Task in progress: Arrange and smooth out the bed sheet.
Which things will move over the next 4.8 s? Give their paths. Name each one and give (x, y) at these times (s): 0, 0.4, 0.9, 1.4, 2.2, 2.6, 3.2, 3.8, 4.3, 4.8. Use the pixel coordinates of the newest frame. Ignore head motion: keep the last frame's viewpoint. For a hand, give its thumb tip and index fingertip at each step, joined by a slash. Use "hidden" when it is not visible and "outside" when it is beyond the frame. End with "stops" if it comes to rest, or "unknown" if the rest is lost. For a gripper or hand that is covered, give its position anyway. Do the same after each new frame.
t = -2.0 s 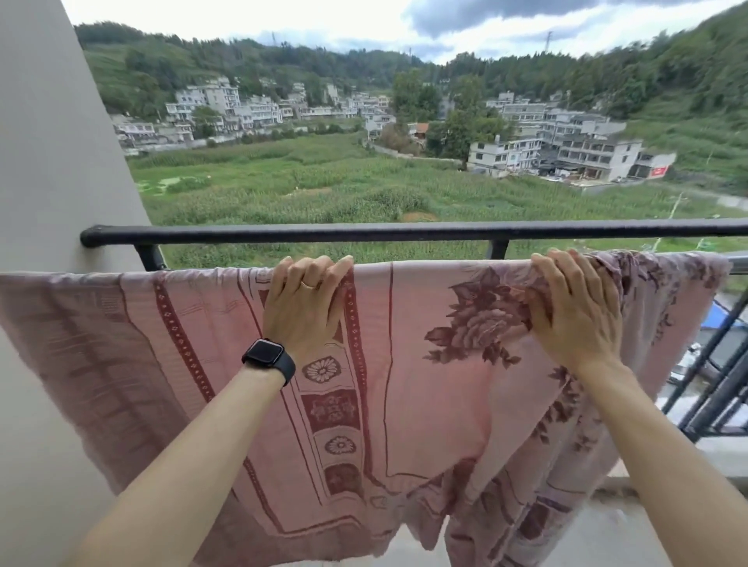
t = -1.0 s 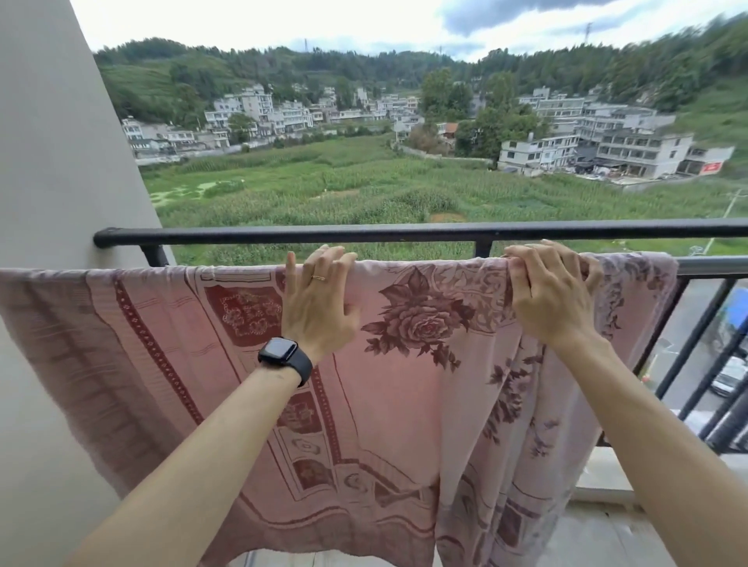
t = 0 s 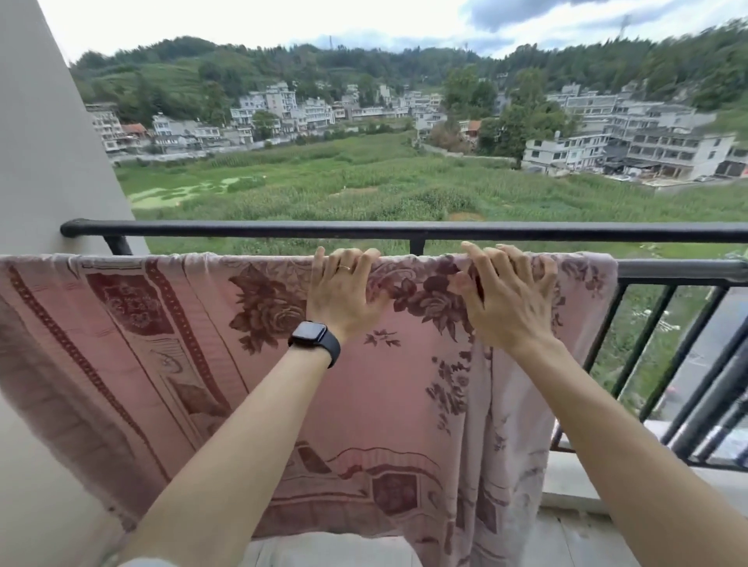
pink floral bed sheet: (333, 386) (325, 376) (321, 366) (298, 363) (250, 354) (229, 350) (238, 326) (159, 338) (112, 330) (161, 337)
left hand: (388, 283)/(374, 255) (323, 279)/(309, 254) (372, 271)/(362, 249) (349, 285)/(342, 249) (346, 287)/(348, 246) (381, 268)/(381, 242) (415, 263)/(397, 250) (291, 272)/(289, 281) (238, 267)/(237, 257) (255, 289)/(254, 255)
right hand: (466, 273)/(472, 249) (514, 257)/(516, 250) (519, 250)/(519, 242) (493, 274)/(529, 266) (489, 272)/(502, 281) (477, 257)/(481, 264) (445, 259)/(425, 264) (310, 271)/(306, 275) (312, 243)/(311, 249) (389, 282)/(396, 288)

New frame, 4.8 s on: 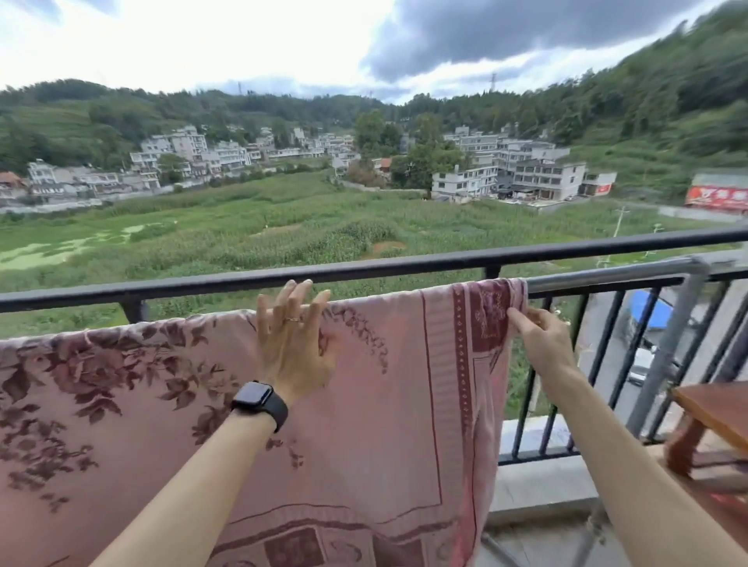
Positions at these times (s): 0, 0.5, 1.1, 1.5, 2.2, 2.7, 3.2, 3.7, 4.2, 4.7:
pink floral bed sheet: (210, 438) (275, 388) (294, 406) (277, 412) (159, 436) (117, 398) (87, 362) (174, 366) (231, 330) (270, 305)
left hand: (328, 343)/(323, 298) (418, 289)/(405, 262) (452, 292)/(431, 262) (440, 292)/(431, 296) (343, 283)/(331, 271) (347, 276)/(329, 280) (303, 247)/(290, 233) (299, 293)/(293, 244) (378, 244)/(369, 228) (366, 241)/(363, 214)
right hand: (511, 308)/(509, 315) (533, 240)/(523, 252) (483, 292)/(467, 293) (472, 298)/(459, 290) (476, 224)/(470, 230) (372, 269)/(361, 270) (327, 240)/(327, 253) (456, 262)/(439, 273) (432, 224)/(430, 234) (474, 225)/(468, 240)

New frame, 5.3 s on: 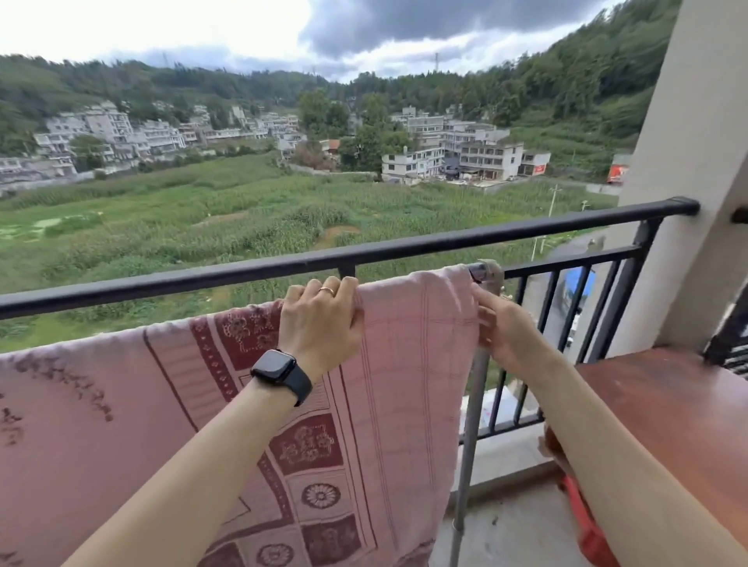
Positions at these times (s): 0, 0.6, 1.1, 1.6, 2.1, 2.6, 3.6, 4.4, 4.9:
pink floral bed sheet: (216, 433) (313, 467) (418, 513) outside outside outside outside outside outside
left hand: (360, 307)/(350, 288) (420, 329)/(419, 295) (553, 296)/(526, 296) (610, 334)/(594, 332) (620, 320)/(599, 327) (718, 370)/(693, 358) (666, 394)/(629, 398) (611, 379)/(596, 376) (559, 419)/(526, 400)
right hand: (465, 289)/(457, 304) (523, 301)/(518, 312) (537, 363)/(535, 360) (592, 434)/(582, 438) (590, 505)/(594, 510) (651, 549)/(665, 563) (599, 560)/(594, 566) (571, 469)/(568, 455) (582, 394)/(571, 398)

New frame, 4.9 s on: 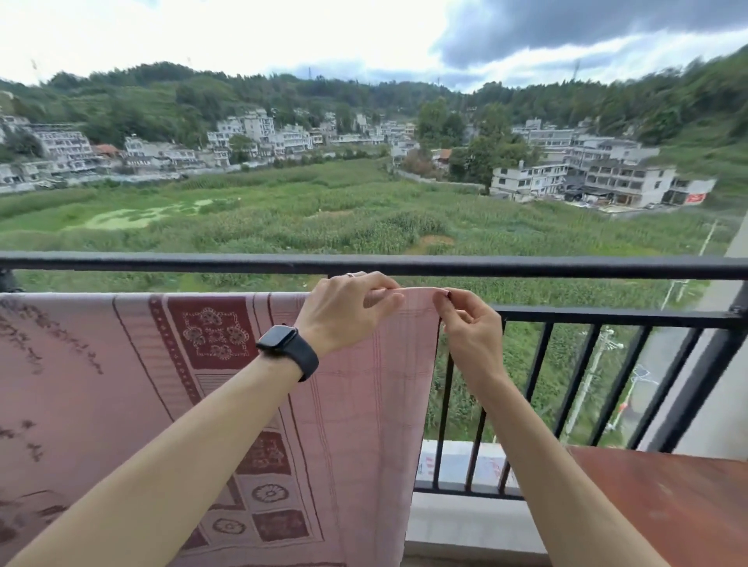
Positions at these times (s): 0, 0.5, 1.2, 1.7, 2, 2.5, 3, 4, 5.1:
pink floral bed sheet: (199, 421) (152, 382) (152, 382) (152, 382) (152, 382) (152, 382) (152, 382) outside outside
left hand: (401, 293)/(396, 287) (277, 413)/(278, 379) outside outside outside outside outside outside outside
right hand: (439, 292)/(432, 295) (341, 398)/(341, 390) outside outside outside outside outside outside outside

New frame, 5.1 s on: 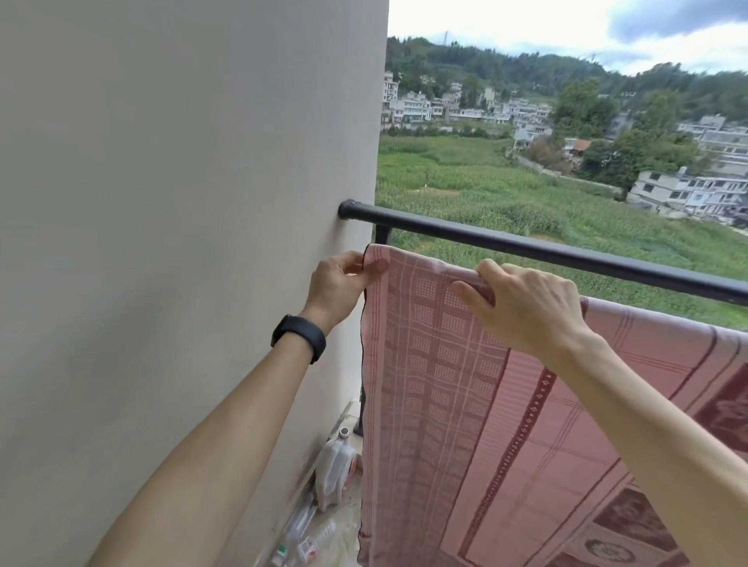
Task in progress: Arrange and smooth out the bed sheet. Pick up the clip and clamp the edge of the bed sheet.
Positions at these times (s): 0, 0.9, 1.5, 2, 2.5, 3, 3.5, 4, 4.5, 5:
pink floral bed sheet: (555, 433) (644, 529) outside stops
left hand: (387, 262)/(381, 267) (381, 287)/(372, 282) (472, 380)/(471, 349) outside outside outside outside outside outside outside
right hand: (458, 282)/(487, 285) (588, 353)/(599, 342) (590, 449)/(592, 416) outside outside outside outside outside outside outside

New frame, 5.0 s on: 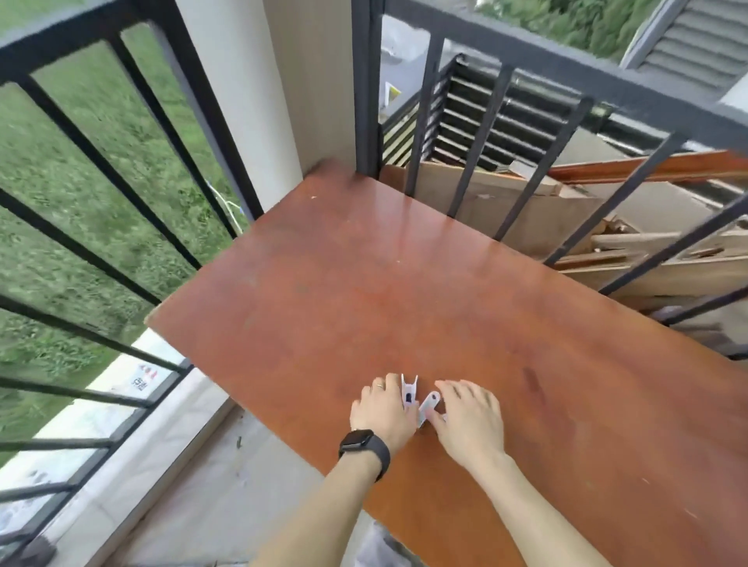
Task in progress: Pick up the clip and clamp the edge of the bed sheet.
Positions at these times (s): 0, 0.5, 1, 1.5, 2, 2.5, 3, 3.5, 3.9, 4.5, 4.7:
white plastic clip: (428, 407) outside hidden hidden hidden hidden hidden hidden hidden hidden hidden
white plastic clip: (409, 392) outside hidden hidden hidden hidden hidden hidden hidden hidden hidden
left hand: (412, 402)/(396, 385) outside unknown
right hand: (428, 408)/(437, 388) outside unknown

